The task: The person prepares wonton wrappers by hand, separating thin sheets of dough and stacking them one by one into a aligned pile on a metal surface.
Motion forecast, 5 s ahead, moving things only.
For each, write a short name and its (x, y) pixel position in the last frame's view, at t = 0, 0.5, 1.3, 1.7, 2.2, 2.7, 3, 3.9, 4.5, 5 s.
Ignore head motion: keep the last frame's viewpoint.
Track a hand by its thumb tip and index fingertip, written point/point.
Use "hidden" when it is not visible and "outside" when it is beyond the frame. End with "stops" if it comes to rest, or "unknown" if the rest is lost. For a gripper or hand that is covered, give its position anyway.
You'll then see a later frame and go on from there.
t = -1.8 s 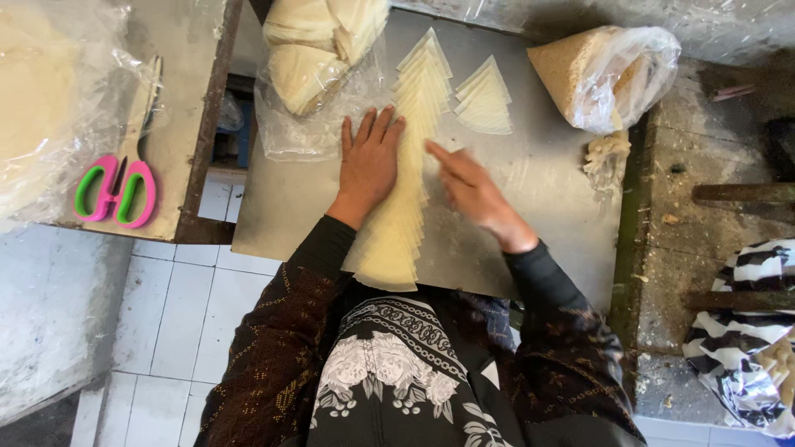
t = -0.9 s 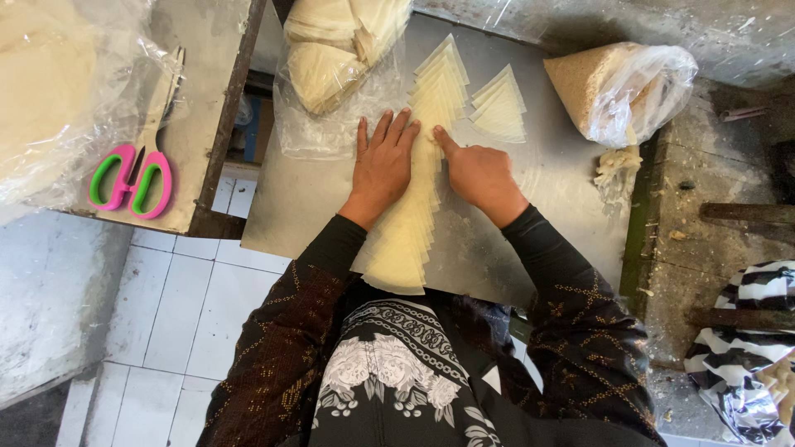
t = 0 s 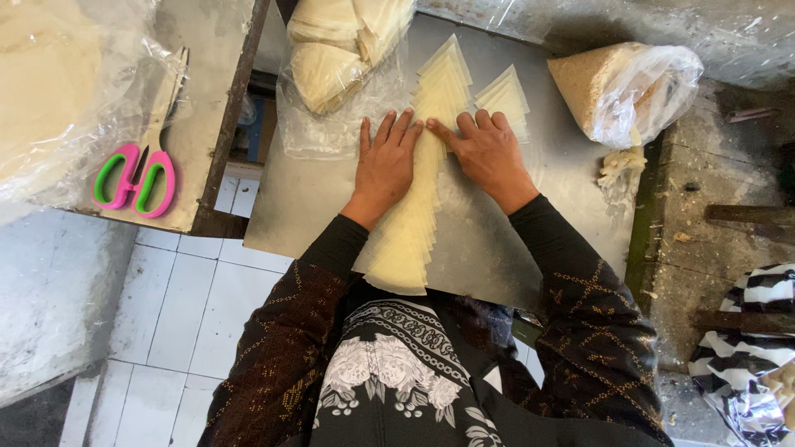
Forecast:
left hand: (406, 150)/(418, 122) (408, 135)/(416, 118) (419, 102)/(421, 78) stops
right hand: (461, 137)/(429, 118) (462, 130)/(431, 110) (465, 109)/(434, 90) (467, 91)/(441, 74) (475, 85)/(450, 59) (438, 76)/(436, 62) (437, 85)/(448, 57) (445, 82)/(443, 52) (442, 62)/(447, 29) (446, 65)/(453, 28)

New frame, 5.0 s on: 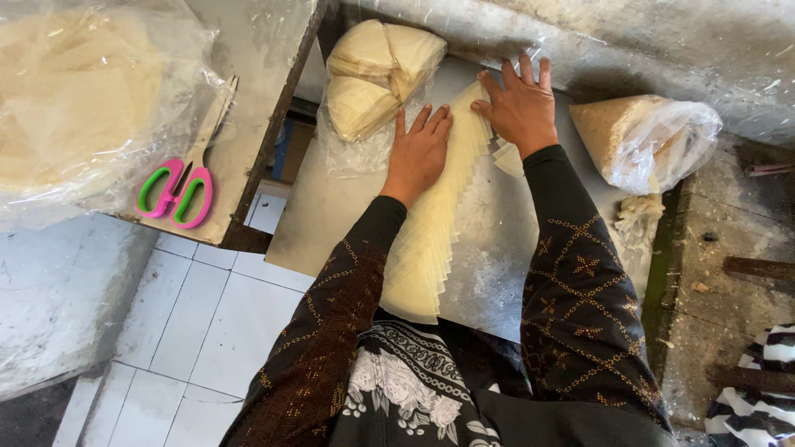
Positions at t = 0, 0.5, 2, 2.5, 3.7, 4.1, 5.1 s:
left hand: (443, 137)/(447, 116) (450, 122)/(455, 101) (454, 125)/(461, 108) (463, 121)/(464, 119) (543, 198)/(539, 163) (544, 198)/(537, 163) (547, 199)/(535, 171)
right hand: (474, 104)/(484, 72) (476, 108)/(482, 76) (613, 200)/(576, 168) (663, 274)/(652, 234) (647, 257)/(637, 231) (660, 254)/(632, 237) (557, 156)/(536, 134)

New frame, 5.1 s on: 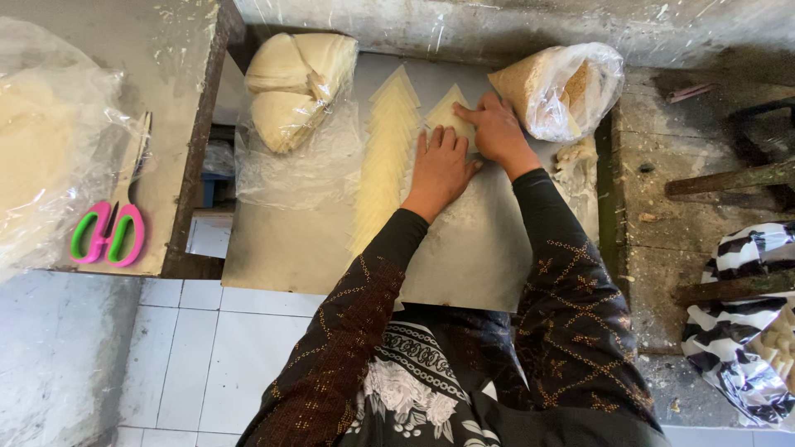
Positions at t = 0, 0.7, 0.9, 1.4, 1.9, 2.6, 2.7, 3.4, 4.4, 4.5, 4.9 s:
left hand: (478, 167)/(460, 143) (478, 169)/(461, 144) (479, 167)/(461, 142) (478, 167)/(460, 144) (476, 166)/(460, 143) (476, 163)/(461, 139) (477, 160)/(461, 139) (476, 164)/(461, 137) (460, 152)/(456, 132) (452, 153)/(453, 134) (442, 160)/(449, 141)
right hand: (481, 125)/(457, 109) (475, 128)/(455, 113) (473, 124)/(452, 111) (471, 103)/(454, 91) (470, 92)/(460, 81) (495, 140)/(476, 121) (516, 166)/(500, 146) (590, 178)/(555, 194) (550, 192)/(548, 168) (516, 179)/(506, 156) (479, 124)/(455, 126)

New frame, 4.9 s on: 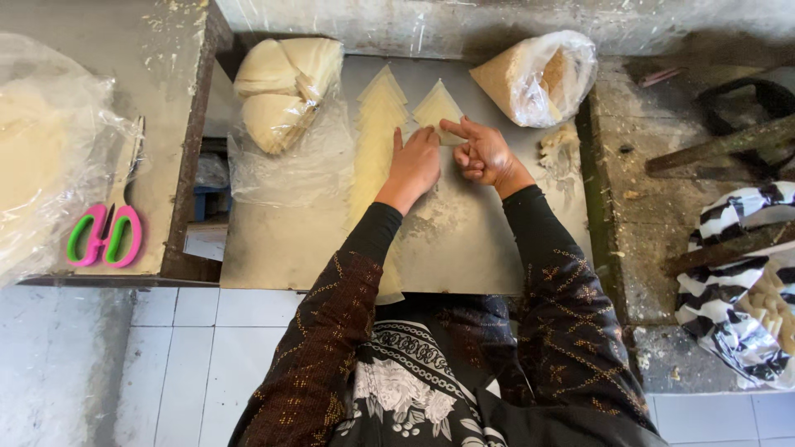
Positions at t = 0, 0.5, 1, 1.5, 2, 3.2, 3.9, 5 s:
small bunch of triangular dough wrappers: (390, 287) (390, 287) (390, 287) (390, 287) (390, 287) (356, 275) (353, 276) (362, 284)
left hand: (430, 156)/(436, 138) (429, 158)/(435, 140) (431, 154)/(435, 144) (430, 156)/(433, 141) (422, 145)/(431, 133) (323, 280)/(325, 264) (340, 268)/(330, 261) (358, 264)/(343, 250)
right hand: (464, 117)/(441, 122) (462, 155)/(447, 122) (469, 160)/(456, 127) (479, 157)/(460, 133) (492, 154)/(475, 139) (366, 303)/(355, 280) (368, 297)/(359, 274) (407, 269)/(399, 261)

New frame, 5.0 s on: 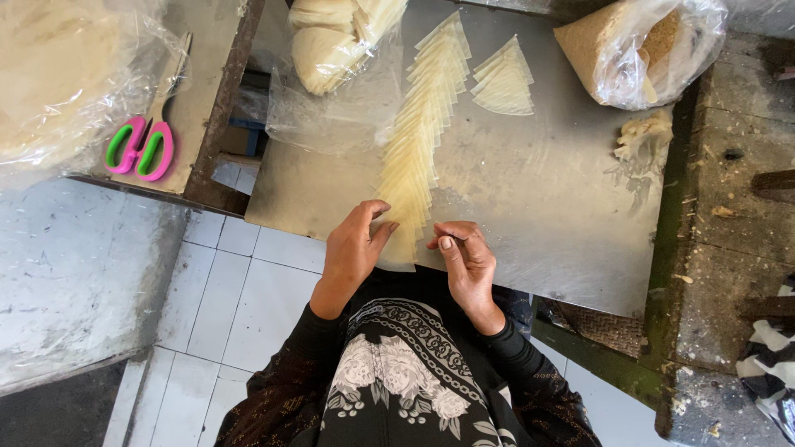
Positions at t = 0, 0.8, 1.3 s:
small bunch of triangular dough wrappers: (396, 245) (367, 226) (347, 207)
left hand: (395, 223)/(382, 205) (367, 209)/(360, 195) (349, 194)/(344, 179)
right hand: (444, 239)/(438, 229) (432, 239)/(432, 221) (412, 242)/(410, 212)

